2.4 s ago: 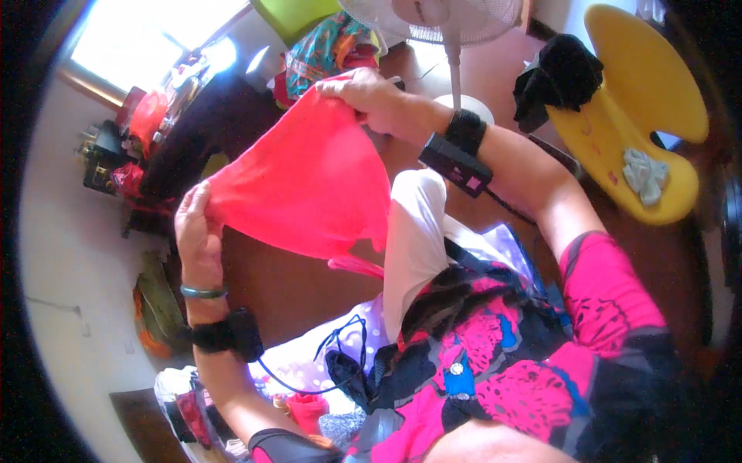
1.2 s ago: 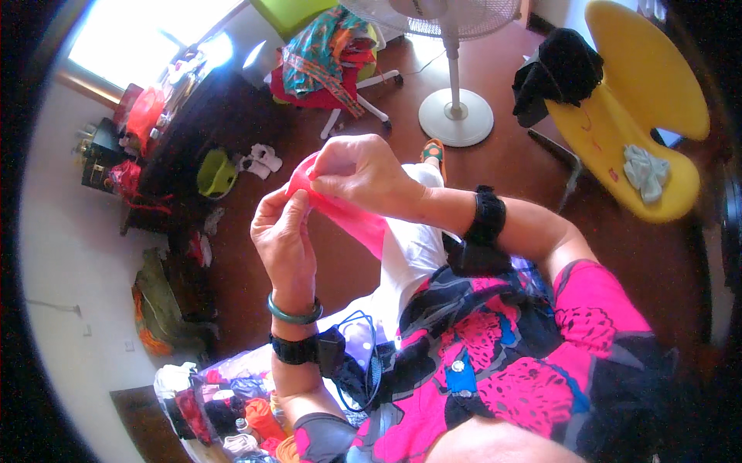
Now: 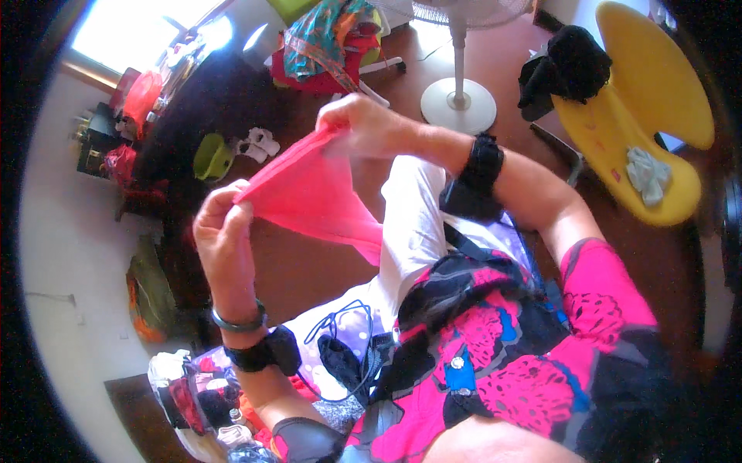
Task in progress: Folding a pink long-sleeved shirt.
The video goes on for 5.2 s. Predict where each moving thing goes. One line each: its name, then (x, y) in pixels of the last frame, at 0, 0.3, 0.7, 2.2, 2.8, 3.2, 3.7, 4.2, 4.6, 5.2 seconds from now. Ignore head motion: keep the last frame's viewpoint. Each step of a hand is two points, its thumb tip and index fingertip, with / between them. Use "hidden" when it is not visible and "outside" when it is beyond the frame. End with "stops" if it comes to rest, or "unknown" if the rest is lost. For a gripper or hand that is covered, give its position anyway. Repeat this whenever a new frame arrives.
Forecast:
pink long-sleeved shirt: (311, 191) (271, 154) (262, 146) (209, 184) (231, 161) (251, 143) (266, 103) (394, 247) (386, 252) (415, 237)
left hand: (241, 202)/(244, 189) (179, 166)/(180, 161) (164, 155)/(167, 149) (64, 169)/(70, 152) (67, 177)/(73, 159) (104, 180)/(105, 172) (126, 189)/(118, 175) (237, 335)/(239, 330) (241, 324)/(240, 322) (400, 233)/(406, 213)
right hand: (325, 156)/(324, 142) (264, 103)/(265, 83) (242, 88)/(241, 69) (339, 180)/(340, 174) (343, 134)/(341, 129) (361, 112)/(360, 108) (372, 56)/(369, 51) (469, 236)/(469, 232) (458, 260)/(453, 255) (468, 269)/(465, 262)

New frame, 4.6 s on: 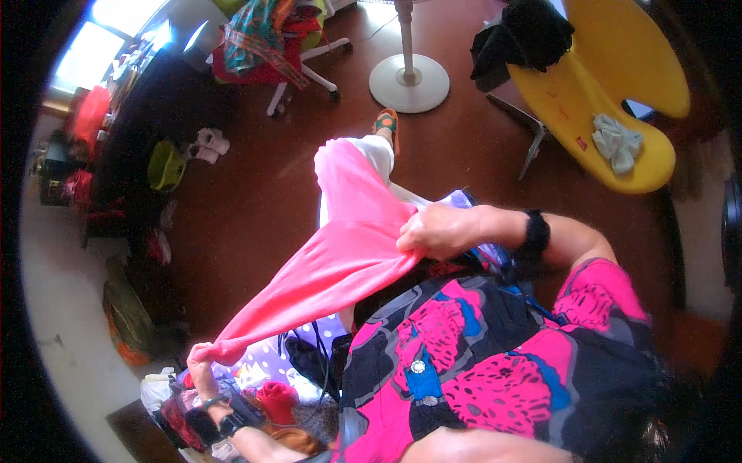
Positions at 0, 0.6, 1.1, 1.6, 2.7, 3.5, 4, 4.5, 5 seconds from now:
pink long-sleeved shirt: (345, 252) (373, 233) (365, 209) (364, 203) (367, 208) (364, 237) (362, 238) (364, 221) (357, 214)
left hand: (215, 347)/(214, 345) (357, 231)/(360, 209) (400, 248)/(396, 222) (401, 249)/(397, 225) (397, 250)/(395, 230) (328, 191)/(322, 178) (316, 193)/(311, 176) (389, 265)/(382, 241) (395, 271)/(386, 236)
right hand: (422, 251)/(416, 248) (435, 260)/(430, 252) (335, 160)/(339, 141) (352, 128)/(347, 130) (336, 153)/(339, 147) (360, 173)/(356, 161) (349, 174)/(345, 169) (332, 177)/(333, 172) (297, 149)/(293, 152)

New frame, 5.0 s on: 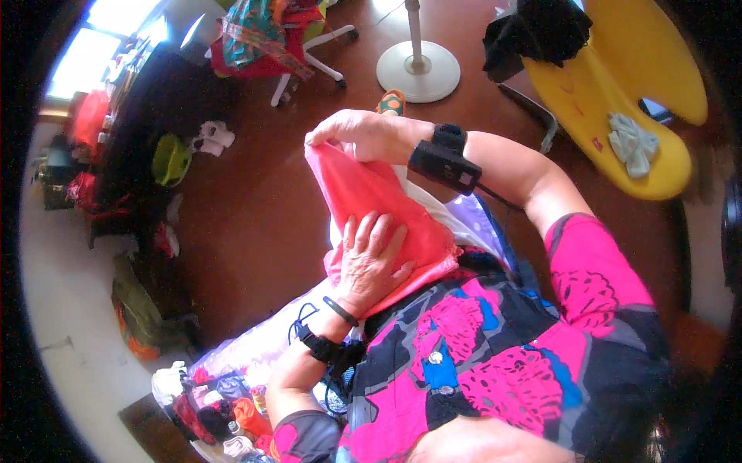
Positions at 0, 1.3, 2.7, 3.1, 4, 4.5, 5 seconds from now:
pink long-sleeved shirt: (373, 208) (362, 197) (379, 257) (396, 248) (392, 240) stops
left hand: (411, 264)/(402, 230) (405, 254)/(404, 227) (406, 251)/(407, 227) (408, 259)/(403, 224) (347, 242)/(350, 231) (332, 259)/(334, 257) (341, 249)/(343, 240)
right hand: (310, 142)/(306, 145) (295, 118)/(272, 108) (364, 262)/(365, 257) (473, 440)/(460, 431) (407, 197)/(421, 202) (429, 177)/(438, 189) (427, 183)/(432, 197)

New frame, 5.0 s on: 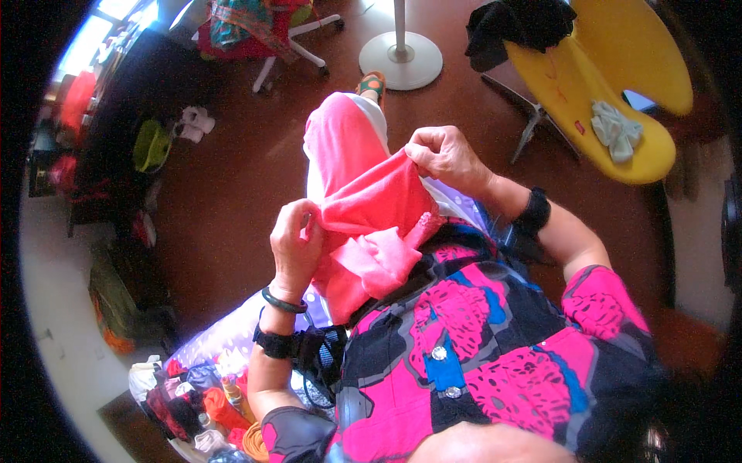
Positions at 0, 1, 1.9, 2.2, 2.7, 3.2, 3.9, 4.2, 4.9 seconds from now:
pink long-sleeved shirt: (365, 208) (362, 213) (363, 213) (367, 214) (365, 211) (361, 200) (363, 190) (358, 184) (364, 195)
left hand: (313, 218)/(315, 207) (313, 242)/(320, 229) (372, 265)/(380, 242) (376, 267)/(381, 246) (375, 271)/(377, 245) (371, 260)/(375, 249) (357, 265)/(357, 253) (361, 243)/(358, 239) (361, 265)/(354, 262)
right hand: (405, 146)/(410, 162) (408, 274)/(409, 262) (428, 286)/(379, 265) (428, 341)/(403, 327) (449, 241)/(434, 247) (413, 271)/(395, 263) (379, 150)/(387, 151) (389, 218)/(391, 213) (422, 232)/(424, 228)

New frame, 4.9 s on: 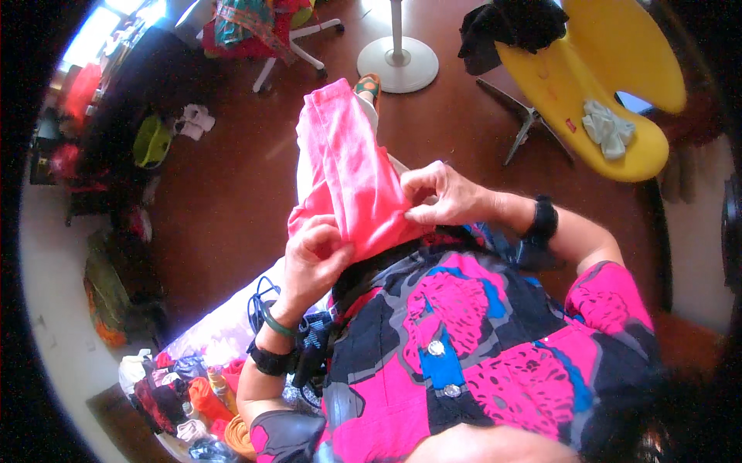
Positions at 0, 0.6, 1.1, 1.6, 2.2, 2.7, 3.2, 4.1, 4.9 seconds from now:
pink long-sleeved shirt: (351, 179) (355, 185) (355, 181) (346, 153) (343, 146) (344, 146) (345, 144) (346, 152) (347, 160)
left hand: (347, 249)/(339, 246) (315, 203)/(305, 188) (321, 183)/(318, 184) (306, 138)/(307, 141) (303, 196)/(298, 184) (311, 218)/(305, 193) (324, 223)/(325, 202) (355, 240)/(363, 224) (292, 249)/(288, 246)
right hand: (408, 217)/(409, 213) (390, 161)/(390, 159) (370, 149)/(369, 147) (358, 96)/(359, 101) (359, 94)/(361, 95) (362, 93)/(361, 95) (360, 92)/(361, 95) (346, 95)/(350, 99) (353, 93)/(356, 98)

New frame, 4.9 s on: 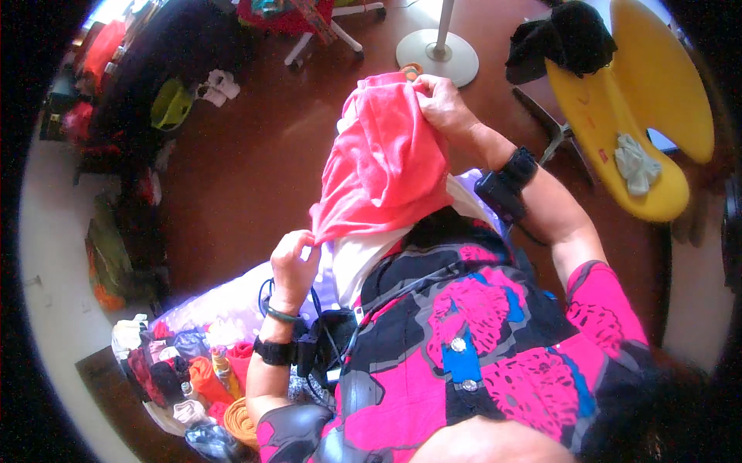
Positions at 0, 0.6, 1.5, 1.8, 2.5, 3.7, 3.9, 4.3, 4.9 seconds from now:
pink long-sleeved shirt: (385, 160) (386, 156) (386, 160) (384, 158) (390, 155) (396, 146) stops
left hand: (314, 242)/(311, 239) (331, 236)/(333, 228) (329, 169)/(334, 156) (331, 159)/(335, 158) (378, 183)/(369, 172) (390, 210)/(402, 182) (396, 214)/(409, 189) (387, 198)/(393, 177) (367, 169)/(362, 132)
right hand: (400, 90)/(402, 96) (400, 90)/(402, 96) (398, 93)/(401, 98) (396, 93)/(398, 98) (394, 110)/(390, 101) (404, 112)/(404, 114) (402, 107)/(395, 106) (411, 128)/(398, 110) (416, 210)/(404, 187)

